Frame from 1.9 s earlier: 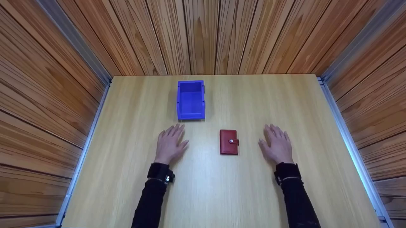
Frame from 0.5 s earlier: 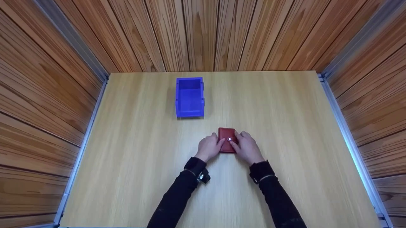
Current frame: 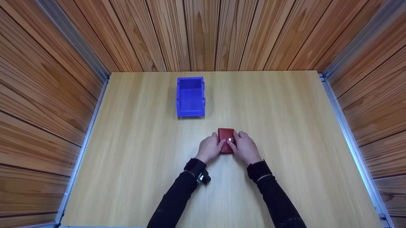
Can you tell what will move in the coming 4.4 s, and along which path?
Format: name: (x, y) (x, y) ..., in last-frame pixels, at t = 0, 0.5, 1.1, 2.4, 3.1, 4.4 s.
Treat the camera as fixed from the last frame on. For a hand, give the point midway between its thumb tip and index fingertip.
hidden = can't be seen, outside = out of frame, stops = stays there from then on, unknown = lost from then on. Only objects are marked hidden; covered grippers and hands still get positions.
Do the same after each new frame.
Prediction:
right hand: (234, 137) (235, 138) (235, 138) (236, 139) (249, 139) (250, 140)

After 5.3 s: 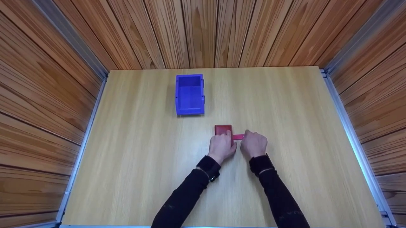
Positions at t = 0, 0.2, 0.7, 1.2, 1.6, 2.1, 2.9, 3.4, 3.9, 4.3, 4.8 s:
red leather card wallet: (224, 134) (224, 134) (224, 133) (224, 136) (219, 138) (215, 137) stops
left hand: (235, 139) (234, 139) (232, 138) (225, 136) (214, 133) (201, 136) (203, 135) (203, 135) (203, 135) (203, 133) (213, 136)
right hand: (250, 139) (250, 140) (250, 139) (249, 138) (250, 138) (250, 139) (250, 136) (229, 136) stops

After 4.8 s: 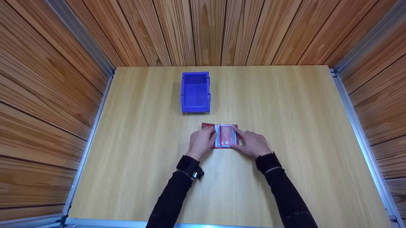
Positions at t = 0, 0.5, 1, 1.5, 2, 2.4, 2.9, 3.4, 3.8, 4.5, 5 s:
red VIP card: (226, 136) (226, 136) (226, 136) (226, 136) (225, 136) (223, 135) (221, 136) (217, 136) (213, 134) (206, 110) (201, 100)
left hand: (218, 134) (220, 135) (222, 134) (223, 134) (222, 135) (220, 134) (218, 134) (215, 134) (211, 132) (203, 108) (199, 98)

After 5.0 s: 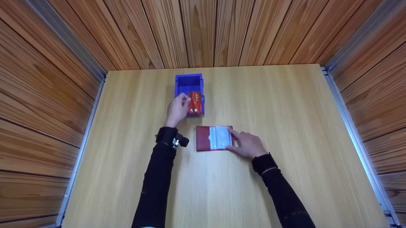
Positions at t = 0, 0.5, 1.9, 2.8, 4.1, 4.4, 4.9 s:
left hand: (192, 100) (189, 95) (192, 99) (192, 101) (195, 96) (200, 110) (211, 137)

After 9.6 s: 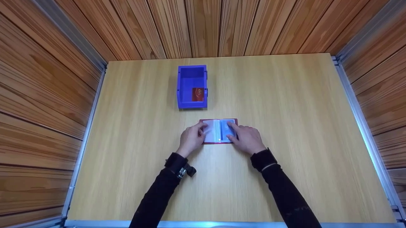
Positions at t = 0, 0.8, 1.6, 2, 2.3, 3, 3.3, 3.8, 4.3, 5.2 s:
left hand: (209, 131) (209, 131) (209, 131) (209, 131) (209, 131) (219, 128) (221, 128) (222, 131) (224, 131) (220, 131)

